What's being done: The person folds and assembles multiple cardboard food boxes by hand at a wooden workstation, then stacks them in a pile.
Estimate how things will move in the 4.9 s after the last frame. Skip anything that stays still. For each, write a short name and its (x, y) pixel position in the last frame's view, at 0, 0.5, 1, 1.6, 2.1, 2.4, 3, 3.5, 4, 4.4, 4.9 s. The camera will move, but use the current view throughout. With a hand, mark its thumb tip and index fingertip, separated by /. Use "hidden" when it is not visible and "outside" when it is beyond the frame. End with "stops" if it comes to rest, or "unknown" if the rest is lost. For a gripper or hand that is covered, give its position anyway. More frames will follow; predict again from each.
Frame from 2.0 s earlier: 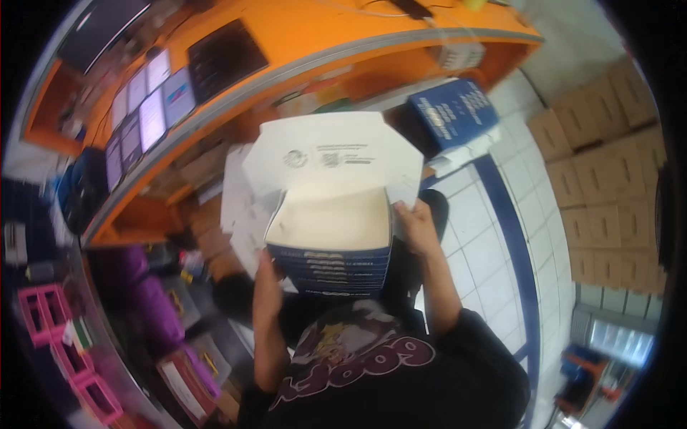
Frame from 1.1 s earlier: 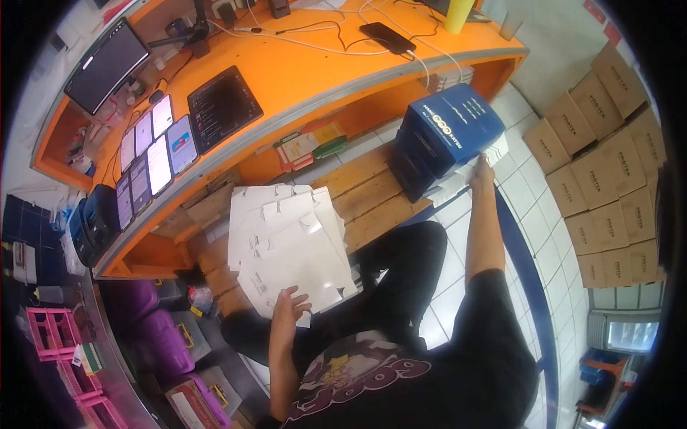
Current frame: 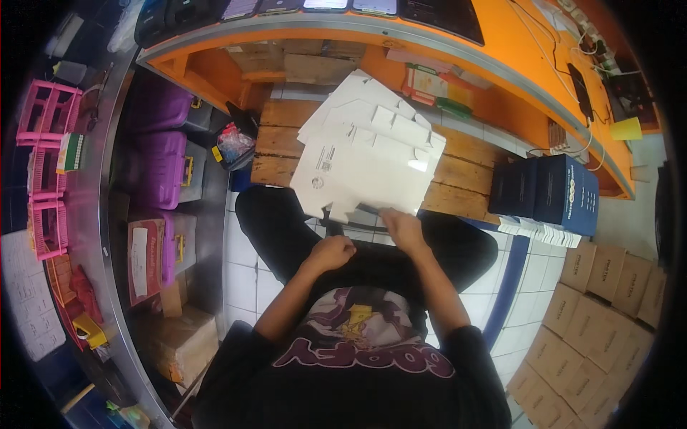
blue and white cardboard food box: (363, 177) (380, 173) (401, 180) (482, 251) (483, 254) (459, 223) (482, 231) (459, 240) (450, 237) (407, 203) (417, 191)
blue and white cardboard food box: hidden (421, 150) (421, 150) (421, 150) (379, 165) (368, 147) stops
left hand: (353, 249)/(350, 248) (367, 164)/(369, 150) (381, 179)/(382, 173) (412, 248)/(423, 233) (378, 208)/(389, 192) (408, 262)/(418, 244) (415, 241)/(427, 218) (408, 246)/(403, 194) (387, 271)/(397, 178) (363, 204)/(370, 201) (360, 211)/(358, 205)
right hand: (380, 220)/(383, 211) (417, 189)/(409, 192) (407, 205)/(403, 202) (486, 277)/(486, 274) (503, 258)/(502, 246) (472, 213)/(467, 199) (442, 221)/(435, 204) (413, 227)/(411, 218) (445, 226)/(436, 207) (380, 255)/(377, 218) (399, 226)/(401, 228)

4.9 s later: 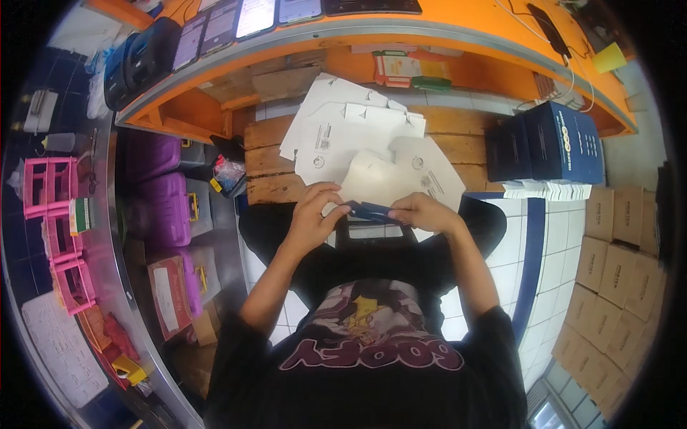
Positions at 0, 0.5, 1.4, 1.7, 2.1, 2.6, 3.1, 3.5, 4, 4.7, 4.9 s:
blue and white cardboard food box: (386, 182) (390, 186) (412, 186) (428, 172) (484, 153) stops
blue and white cardboard food box: (346, 145) (346, 145) (346, 145) (346, 145) (346, 145) (365, 159) (346, 174) (370, 165) (383, 174) (391, 188) (388, 215)
left hand: (347, 212)/(342, 206) (364, 219)/(361, 214) (385, 223)/(384, 219) (397, 223)/(400, 219) (380, 232)/(381, 211) (353, 228)/(353, 219) (341, 184)/(336, 171) (364, 185)/(367, 179) (380, 233)/(390, 209) (384, 218)/(366, 173) (386, 253)/(368, 161)
right hand: (392, 218)/(395, 219) (386, 222)/(388, 218) (415, 226)/(417, 226) (411, 221)/(408, 210) (470, 185)/(468, 180) (380, 207)/(379, 178) (395, 176)/(392, 177) (386, 188)/(382, 182) (417, 149)/(406, 140) (393, 189)/(381, 181) (405, 202)/(389, 192)

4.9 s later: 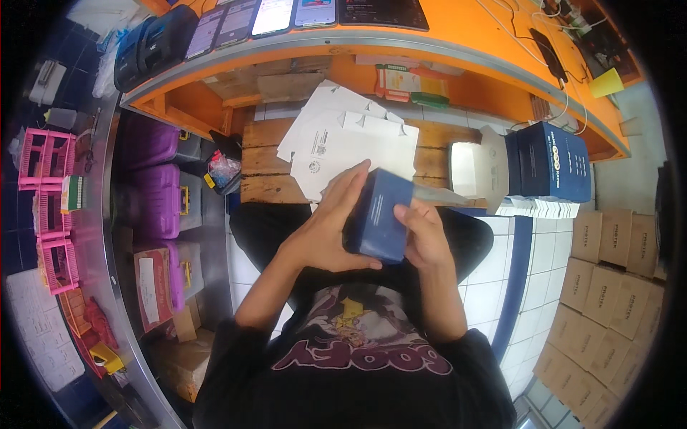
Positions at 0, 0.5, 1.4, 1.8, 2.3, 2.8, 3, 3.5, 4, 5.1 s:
blue and white cardboard food box: (382, 214) (384, 211) (386, 194) (390, 191) (382, 186) (410, 186) (426, 178) (485, 164) (480, 170) (477, 171)
blue and white cardboard food box: (349, 152) (349, 152) (349, 152) (349, 152) (349, 152) (349, 152) (349, 152) (349, 152) (349, 152) (341, 165)
left hand: (375, 256)/(365, 164) (344, 218)/(358, 212) (351, 229)/(349, 226) (356, 224)/(354, 217) (339, 201)/(333, 198) (374, 230)/(371, 225) (385, 230)/(387, 217) (364, 233)/(364, 210) (360, 231)/(363, 209) (341, 223)/(339, 220)
right hand: (397, 207)/(382, 196) (374, 271)/(363, 237) (374, 233)/(379, 234) (376, 232)/(379, 230) (406, 217)/(408, 214) (408, 230)/(410, 229) (404, 231)/(400, 222) (463, 192)/(465, 187) (461, 202)/(464, 197) (368, 214)/(370, 193)

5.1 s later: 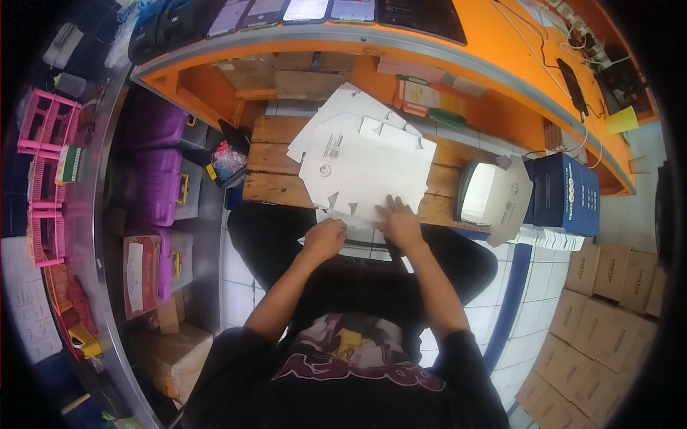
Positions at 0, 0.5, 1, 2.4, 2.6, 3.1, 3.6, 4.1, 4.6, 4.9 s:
blue and white cardboard food box: (367, 174) (360, 184) (348, 185) (396, 198) (422, 208) (449, 234) (422, 236) (403, 242) (395, 247) (396, 241)
left hand: (345, 234)/(343, 230) (355, 247)/(355, 243) (342, 194)/(338, 177) (367, 213)/(374, 209) (388, 254)/(396, 232) (385, 244)/(389, 215) (385, 270)/(371, 191) (372, 287)/(371, 206) (361, 281)/(372, 208) (359, 278)/(368, 213)
right hand: (374, 228)/(378, 206) (377, 215)/(383, 209) (393, 202)/(391, 200) (384, 213)/(385, 203) (431, 181)/(422, 172) (422, 203)/(402, 188) (399, 226)/(387, 214) (411, 236)/(392, 228) (417, 239)/(387, 231) (405, 247)/(381, 227)

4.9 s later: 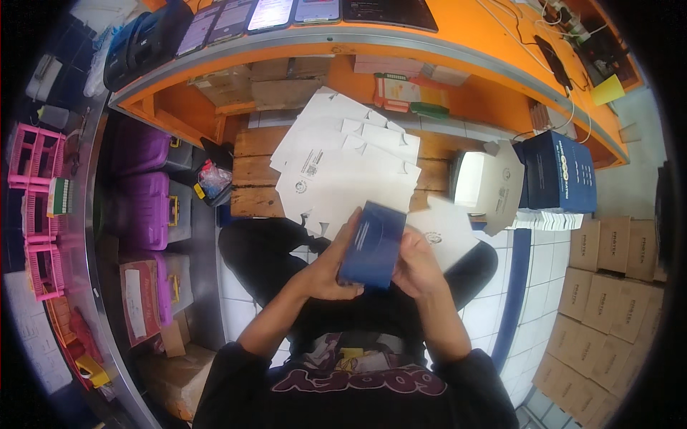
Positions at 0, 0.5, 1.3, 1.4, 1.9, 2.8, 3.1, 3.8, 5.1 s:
blue and white cardboard food box: (378, 245) (371, 230) (373, 222) (373, 221) (379, 212) (499, 199) (489, 184) (483, 187) (483, 187)
blue and white cardboard food box: (346, 179) (346, 179) (346, 179) (346, 179) (346, 179) (346, 179) (346, 179) (331, 187) (384, 213)
left hand: (353, 284)/(355, 216) (337, 237)/(333, 211) (342, 257)/(341, 249) (339, 252)/(337, 242) (342, 235)/(336, 230) (372, 262)/(374, 246) (368, 263)/(372, 249) (325, 256)/(326, 252) (375, 274)/(381, 247)
right hand: (396, 247)/(369, 229) (374, 276)/(365, 265) (364, 262)/(370, 256) (369, 264)/(373, 257) (405, 239)/(407, 234) (476, 245)/(475, 236) (482, 225)/(479, 214) (357, 226)/(362, 226) (399, 208)/(400, 202)

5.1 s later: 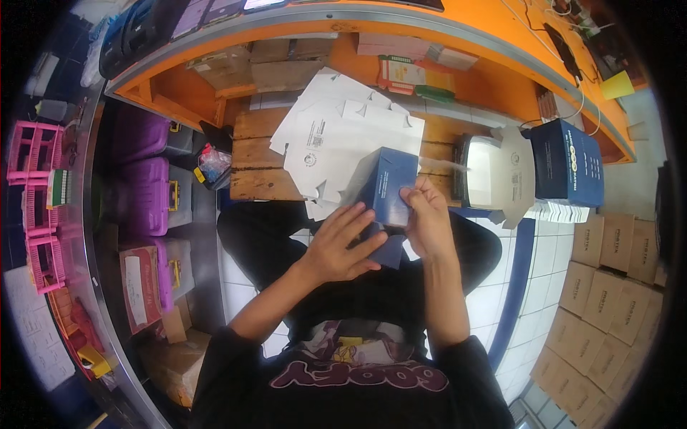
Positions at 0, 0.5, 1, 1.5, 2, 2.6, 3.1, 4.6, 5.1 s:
blue and white cardboard food box: (384, 193) (390, 199) (396, 210) (383, 209) (402, 225) (382, 197) (379, 192) (512, 164) (501, 176)
left hand: (377, 259)/(383, 232) (365, 237)/(375, 213) (370, 241)/(385, 220) (369, 243)/(375, 217) (366, 269)/(368, 195) (337, 236)/(347, 214) (339, 221)/(338, 213) (370, 238)/(377, 222) (347, 235)/(355, 220)
right hand: (403, 191)/(404, 185) (403, 210)/(398, 194) (397, 226)/(386, 203) (392, 216)/(377, 219) (429, 217)/(404, 200) (380, 242)/(376, 237) (381, 223)/(385, 225) (479, 201)/(477, 189) (444, 203)/(443, 180)

